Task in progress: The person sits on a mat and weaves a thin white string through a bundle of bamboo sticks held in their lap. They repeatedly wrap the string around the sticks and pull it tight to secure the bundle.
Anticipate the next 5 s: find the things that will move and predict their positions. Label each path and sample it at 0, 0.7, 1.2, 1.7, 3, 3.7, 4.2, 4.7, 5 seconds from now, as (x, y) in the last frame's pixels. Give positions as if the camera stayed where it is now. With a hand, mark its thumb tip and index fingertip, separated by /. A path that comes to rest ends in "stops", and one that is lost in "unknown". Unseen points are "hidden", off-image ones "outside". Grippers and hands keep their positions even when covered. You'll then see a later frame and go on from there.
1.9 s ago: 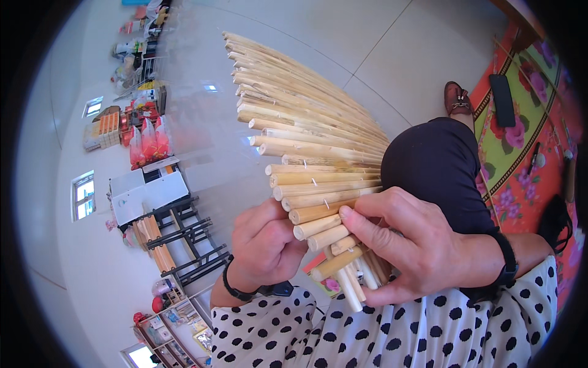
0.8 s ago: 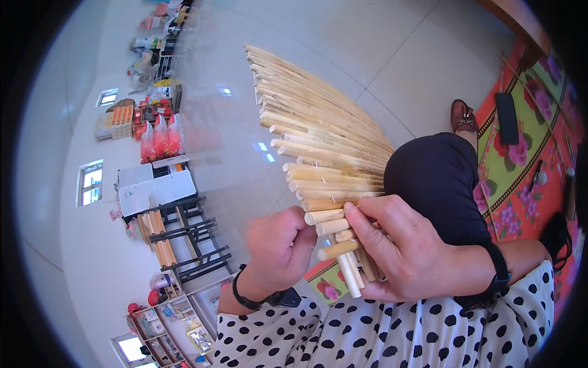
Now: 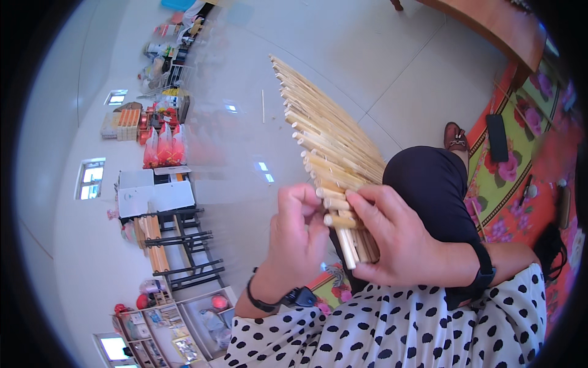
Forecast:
bamboo stick panel: (331, 152) (365, 145) (352, 83) (370, 86) (383, 140) (387, 138) (376, 146) (373, 143) (374, 154)
thin white string: hidden (337, 162) (330, 99) (362, 88) (428, 181) (293, 239) (332, 172) (402, 196) (339, 220)
metal sewing needle: hidden hidden hidden hidden hidden (274, 228) (336, 209) (390, 191) (415, 181)
left hand: (316, 209)/(307, 193) (323, 116)/(331, 91) (319, 82)/(301, 80) (365, 112)/(352, 122) (420, 199)/(418, 179) (246, 221)/(263, 209) (182, 222)/(182, 216) (390, 213)/(378, 184) (415, 194)/(410, 190)
right hand: (361, 257)/(355, 192) (412, 162)/(384, 114) (409, 88)/(387, 43) (392, 76)/(387, 52) (453, 176)/(456, 157) (453, 164)/(457, 145) (427, 177)/(445, 154) (430, 186)/(440, 138) (433, 226)/(442, 158)

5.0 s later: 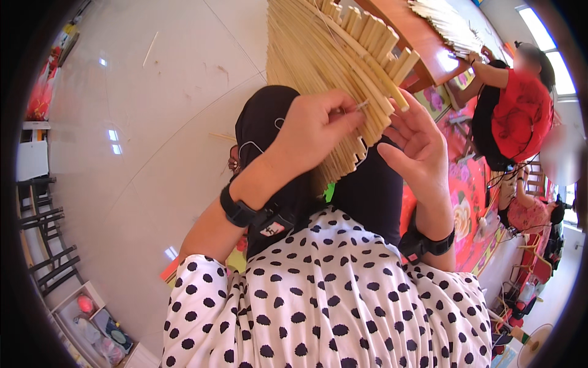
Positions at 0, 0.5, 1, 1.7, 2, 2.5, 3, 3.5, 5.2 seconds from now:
bamboo stick panel: (326, 74) (336, 75) (336, 75) (334, 86) (329, 99) (293, 80) (235, 60) (223, 66) (278, 37)
thin white string: (257, 145) (337, 95) (367, 146) (368, 155) (372, 132) (320, 114) (247, 104) (233, 108) (444, 59)
metal sewing needle: (360, 107) (365, 153) (367, 203) (359, 211) (362, 203) hidden hidden hidden hidden
left hand: (359, 117)/(350, 116) (348, 108)/(343, 115) (337, 101)/(332, 108) (371, 129)/(343, 109) (374, 84)/(346, 75) outside outside/(173, 2) (143, 13)/(143, 18) (309, 65)/(303, 59)
right hand: (380, 144)/(394, 90) (353, 169)/(352, 160) (379, 203)/(372, 191) (373, 205)/(363, 193) (378, 195)/(364, 179) (329, 205)/(324, 183) (302, 206)/(297, 180) (312, 185)/(311, 173) (553, 92)/(558, 104)

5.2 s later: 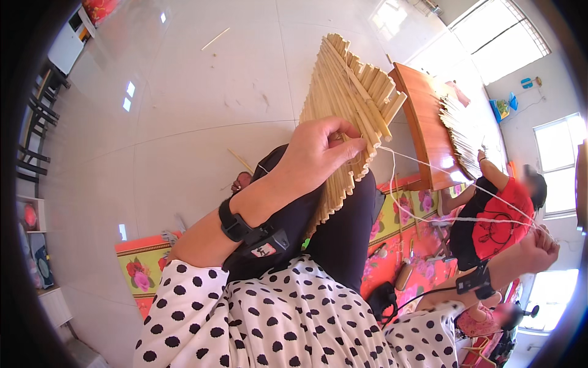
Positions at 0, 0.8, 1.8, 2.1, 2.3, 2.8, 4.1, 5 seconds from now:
bamboo stick panel: (345, 110) (344, 109) (346, 128) stops
thin white string: (450, 175) (360, 138) (319, 162) (319, 162) (319, 162) (301, 172) (359, 179) (357, 179)
metal sewing needle: hidden (355, 139) (288, 187) (297, 224) (288, 227) (329, 228) hidden hidden
left hand: (358, 145)/(355, 137) (349, 146)/(345, 143) (270, 199)/(274, 189) (293, 231)/(289, 204) (278, 205)/(277, 194) (260, 175)/(259, 172) (339, 221)/(342, 210) (345, 187)/(337, 166)
right hand: (528, 210)/(531, 219) (378, 158)/(405, 148) (371, 181)/(388, 166) (314, 230)/(308, 215) (313, 234)/(307, 223) (334, 224)/(339, 221) (345, 230)/(340, 226) (350, 214)/(344, 194)

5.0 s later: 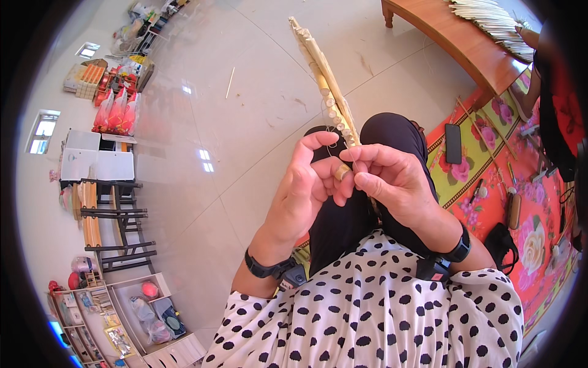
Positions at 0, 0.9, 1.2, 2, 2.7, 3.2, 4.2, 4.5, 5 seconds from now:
thin white string: (331, 143) (333, 140) (333, 140) (339, 137) (342, 137) stops
left hand: (289, 164)/(333, 135) (356, 181)/(350, 178) (336, 174)/(334, 170) (350, 170)/(346, 169) (357, 167)/(351, 167) stops
right hand: (355, 178)/(341, 161) (357, 174)/(359, 173) (362, 170)/(360, 168) (350, 181)/(352, 176) (352, 179)/(360, 173) stops

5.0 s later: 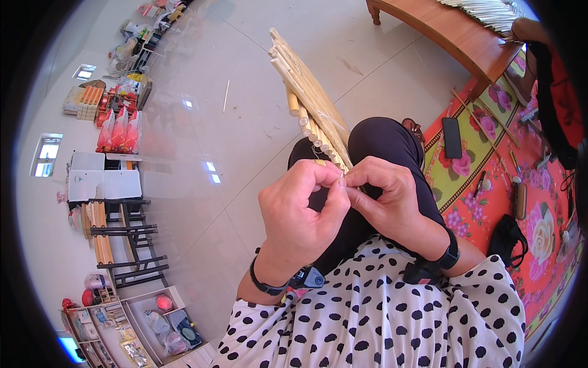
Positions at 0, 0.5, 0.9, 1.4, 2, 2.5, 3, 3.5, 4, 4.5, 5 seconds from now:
thin white string: (317, 150) (318, 150) (318, 150) (318, 151) (317, 152) (348, 188) (359, 171) (344, 192) (339, 205) (279, 220) (289, 193)
metal sewing needle: hidden hidden hidden hidden (352, 212) (352, 214) (333, 237) (343, 232) (341, 233) (208, 219) (316, 211)
left hand: (339, 180)/(332, 180) (341, 179)/(332, 178) (342, 178)/(333, 176) (340, 174)/(333, 174) (346, 187)/(345, 187) (347, 194)/(346, 191) (327, 200)/(329, 203) (332, 200)/(334, 206) (329, 199)/(337, 196) (216, 243)/(222, 230) (286, 170)/(291, 150)
right hand: (340, 191)/(344, 183) (341, 191)/(344, 183) (341, 192)/(345, 183) (341, 192)/(343, 184) (351, 180)/(349, 172) (352, 179)/(350, 184) (379, 145)/(372, 150) (353, 187)/(355, 181) (345, 197)/(342, 191) (358, 205)/(355, 202) (354, 135)/(358, 101)

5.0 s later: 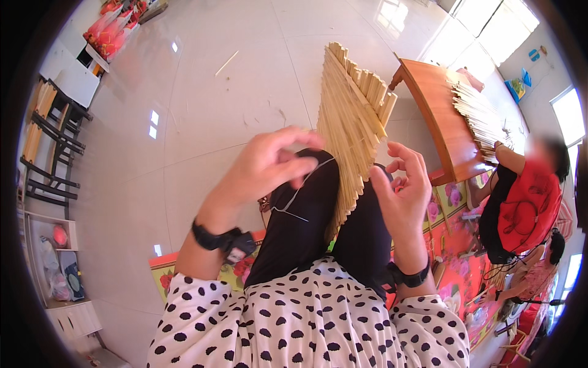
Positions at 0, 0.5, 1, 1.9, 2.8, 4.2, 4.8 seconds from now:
bamboo stick panel: (352, 129) (351, 122) (350, 119) (352, 118) (342, 134) (352, 128) (362, 117)
thin white string: (299, 189) (341, 177) (351, 155) (354, 152) (365, 149) (330, 142) (372, 144)
metal sewing needle: (295, 216) (293, 227) (291, 240) (291, 240) (291, 240) (291, 240) hidden
left hand: (313, 168)/(319, 152) (301, 208)/(308, 209) (334, 157)/(331, 144) (354, 156)/(354, 154) (329, 150)/(332, 136) (318, 138)/(320, 144) (340, 100)/(341, 119)
right hand: (376, 170)/(391, 149) (374, 157)/(389, 141) (371, 159)/(386, 137) (361, 163)/(382, 139) (371, 151)/(368, 149) (337, 175)/(369, 145) (378, 164)/(393, 152)

